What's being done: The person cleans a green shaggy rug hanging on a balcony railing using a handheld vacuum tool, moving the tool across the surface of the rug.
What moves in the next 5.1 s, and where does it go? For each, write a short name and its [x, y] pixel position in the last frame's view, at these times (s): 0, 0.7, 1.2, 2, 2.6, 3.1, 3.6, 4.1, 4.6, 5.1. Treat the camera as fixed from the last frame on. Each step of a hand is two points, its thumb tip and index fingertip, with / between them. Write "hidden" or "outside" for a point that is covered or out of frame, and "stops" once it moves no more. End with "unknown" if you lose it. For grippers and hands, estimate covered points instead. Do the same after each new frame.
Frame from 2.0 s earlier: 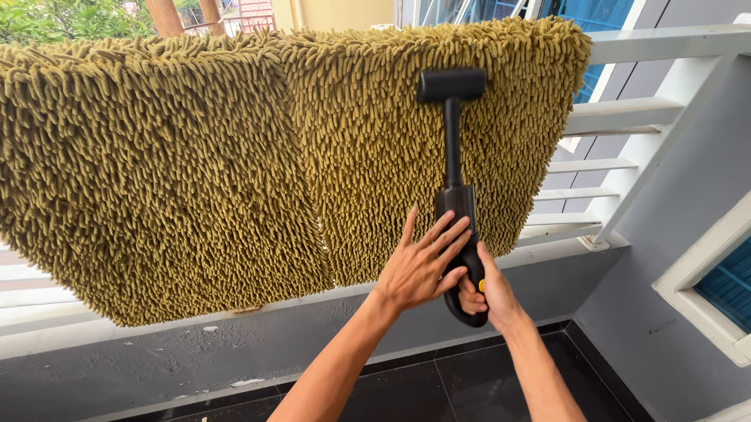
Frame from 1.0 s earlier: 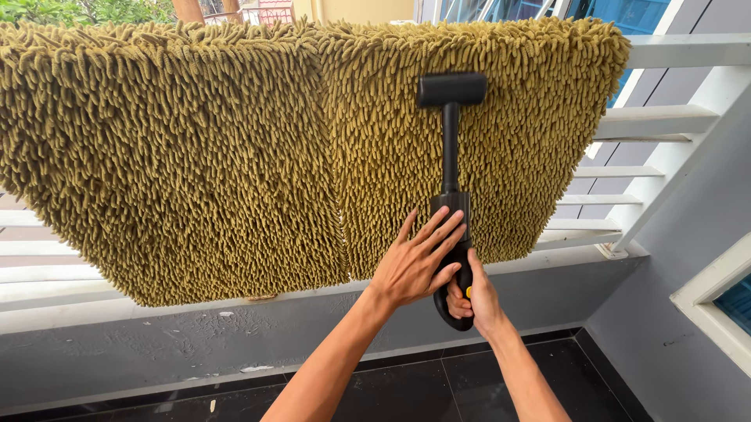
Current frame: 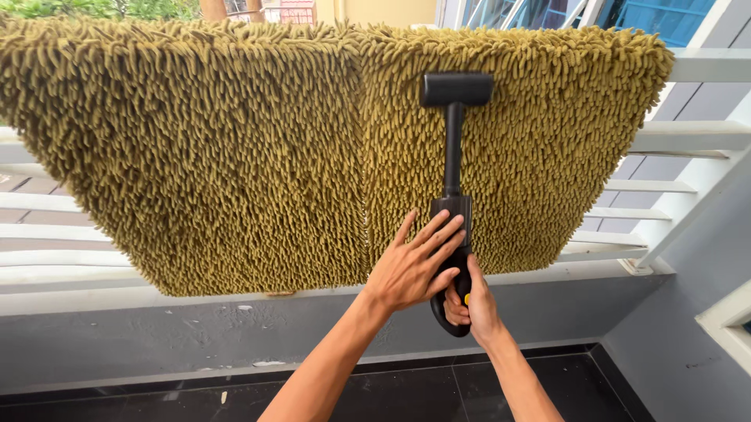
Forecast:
black handheld vacuum: [452, 203] [455, 213] [432, 205] [425, 185] [400, 217] [404, 197] [382, 197] [393, 206] [369, 174] [363, 220]
left hand: [457, 271]/[460, 229] [455, 289]/[462, 243] [442, 273]/[439, 228] [429, 262]/[432, 209] [403, 279]/[402, 233] [410, 267]/[406, 216] [396, 264]/[384, 216] [398, 272]/[396, 223] [387, 243]/[375, 192] [369, 288]/[366, 238]
right hand: [474, 255]/[463, 299] [474, 268]/[457, 312] [452, 256]/[437, 298] [446, 246]/[427, 291] [416, 267]/[403, 308] [426, 251]/[413, 295] [402, 250]/[388, 290] [411, 261]/[396, 298] [395, 237]/[380, 276] [385, 275]/[370, 316]

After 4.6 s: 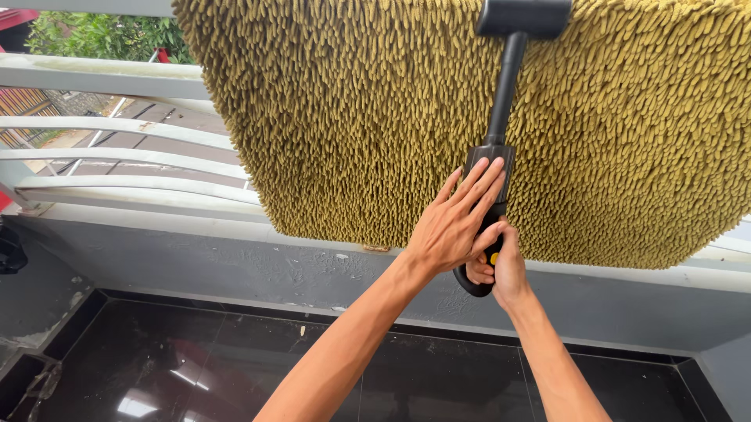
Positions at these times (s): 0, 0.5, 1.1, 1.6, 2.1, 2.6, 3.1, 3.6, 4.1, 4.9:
black handheld vacuum: [492, 152] [474, 199] [464, 167] [454, 189] [435, 153] [426, 198] [416, 125] [411, 189] [400, 127] [392, 139]
left hand: [505, 225]/[500, 172] [475, 268]/[479, 218] [472, 238]/[469, 187] [456, 261]/[460, 208] [446, 230]/[442, 173] [424, 263]/[429, 217] [413, 192]/[422, 144] [404, 245]/[417, 205] [402, 198]/[406, 147] [406, 205]/[425, 156]
right hand: [506, 220]/[483, 257] [486, 257]/[466, 295] [477, 231]/[458, 270] [470, 250]/[454, 292] [454, 215]/[436, 259] [443, 254]/[427, 293] [435, 192]/[417, 241] [428, 242]/[418, 285] [421, 194]/[410, 239] [426, 203]/[409, 246]

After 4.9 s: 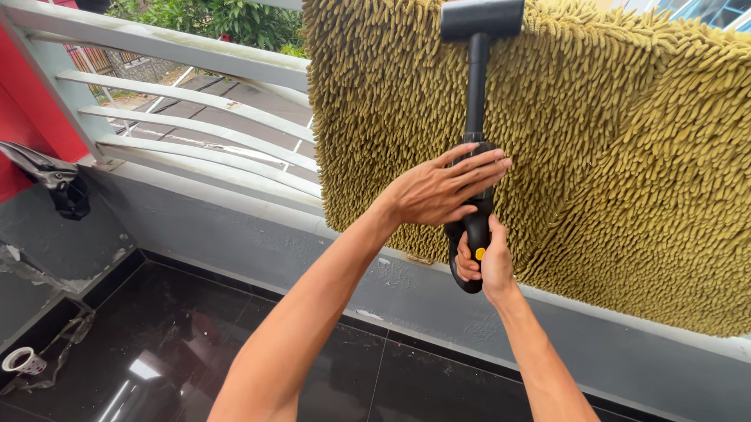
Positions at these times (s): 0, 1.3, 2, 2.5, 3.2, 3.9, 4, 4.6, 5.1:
black handheld vacuum: [473, 148] [436, 144] [407, 181] [391, 157] [415, 142] [422, 204] [430, 190] [458, 173] [468, 188]
left hand: [475, 212]/[505, 168] [441, 203]/[465, 172] [405, 230]/[426, 204] [391, 209]/[411, 185] [410, 198]/[433, 172] [414, 253]/[441, 231] [422, 241]/[449, 218] [453, 230]/[479, 206] [469, 249]/[488, 220]
right hand: [494, 214]/[471, 253] [455, 208]/[433, 246] [424, 238]/[405, 272] [408, 213]/[391, 248] [429, 207]/[407, 243] [437, 260]/[419, 294] [445, 249]/[425, 284] [474, 234]/[453, 270] [499, 250]/[461, 286]

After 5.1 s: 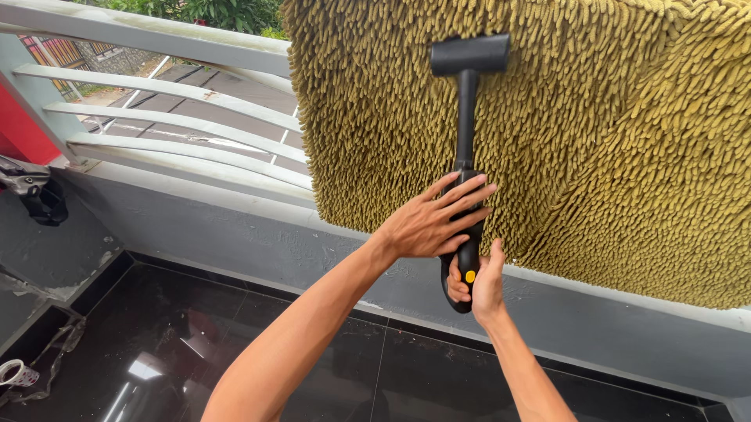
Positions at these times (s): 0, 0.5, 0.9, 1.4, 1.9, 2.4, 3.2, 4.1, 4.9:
black handheld vacuum: [465, 176] [476, 179] [469, 192] [498, 163] [476, 229] [517, 154] [525, 172] [536, 169] [530, 176]
left hand: [468, 240]/[487, 208] [487, 239]/[504, 209] [475, 251]/[492, 226] [504, 230]/[524, 199] [477, 284]/[499, 259] [519, 225]/[538, 192] [527, 238]/[545, 210] [540, 238]/[558, 209] [531, 206]/[495, 157]
right hand: [499, 239]/[461, 278] [499, 244]/[466, 280] [487, 257]/[463, 293] [510, 234]/[484, 273] [488, 285]/[467, 321] [528, 227]/[499, 267] [535, 242]/[506, 282] [546, 241]/[520, 280] [535, 241]/[510, 280]

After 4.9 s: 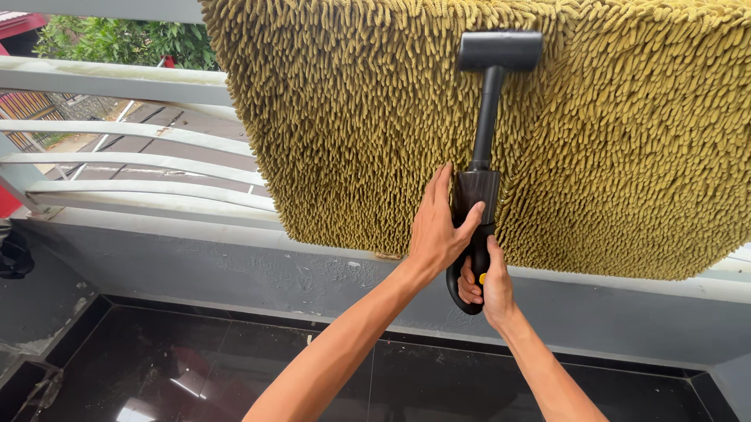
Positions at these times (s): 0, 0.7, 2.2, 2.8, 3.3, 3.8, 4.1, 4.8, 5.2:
black handheld vacuum: [478, 177] [461, 161] [463, 178] [463, 159] [456, 164] [449, 163] [456, 165] [445, 163] [434, 183]
left hand: [481, 205]/[443, 163] [471, 191]/[434, 159] [470, 213]/[448, 169] [469, 274]/[443, 216] [457, 249]/[439, 235] [456, 234]/[461, 255] [454, 234]/[454, 260] [440, 238]/[449, 272] [432, 250]/[442, 286]
right hand: [492, 238]/[473, 279] [476, 225]/[450, 263] [445, 163]/[495, 108] [451, 136]/[508, 82] [447, 138]/[504, 88] [439, 141]/[486, 98] [428, 172]/[441, 126] [433, 197]/[441, 154] [422, 214]/[428, 172]

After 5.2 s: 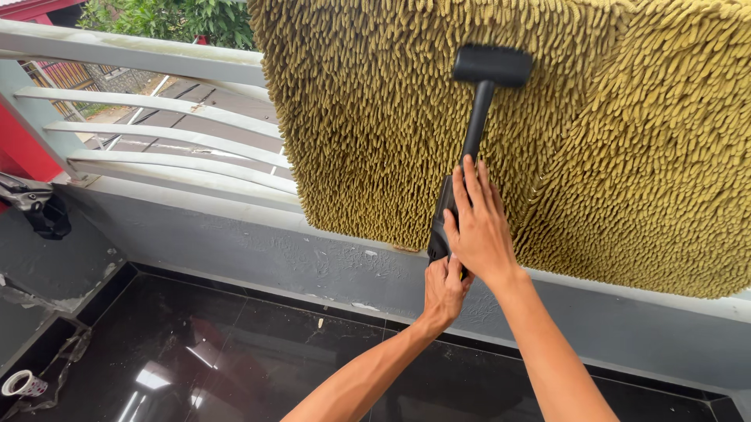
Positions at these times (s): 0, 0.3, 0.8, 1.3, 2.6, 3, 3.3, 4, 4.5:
black handheld vacuum: [464, 178] [457, 186] [442, 169] [439, 188] [396, 139] [392, 172] [382, 150] [363, 201] [372, 152]
left hand: [455, 248]/[463, 285] [449, 263]/[457, 298] [435, 242]/[447, 275] [439, 265]/[448, 295] [378, 217]/[401, 248] [380, 235]/[398, 270] [362, 217]/[382, 260] [353, 260]/[370, 303] [364, 214]/[383, 257]
right hand: [447, 210]/[458, 166] [442, 223]/[451, 179] [426, 207]/[438, 159] [425, 230]/[435, 182] [385, 171]/[384, 125] [386, 201]/[383, 168] [370, 185]/[369, 143] [358, 235]/[353, 196] [356, 187]/[363, 144]

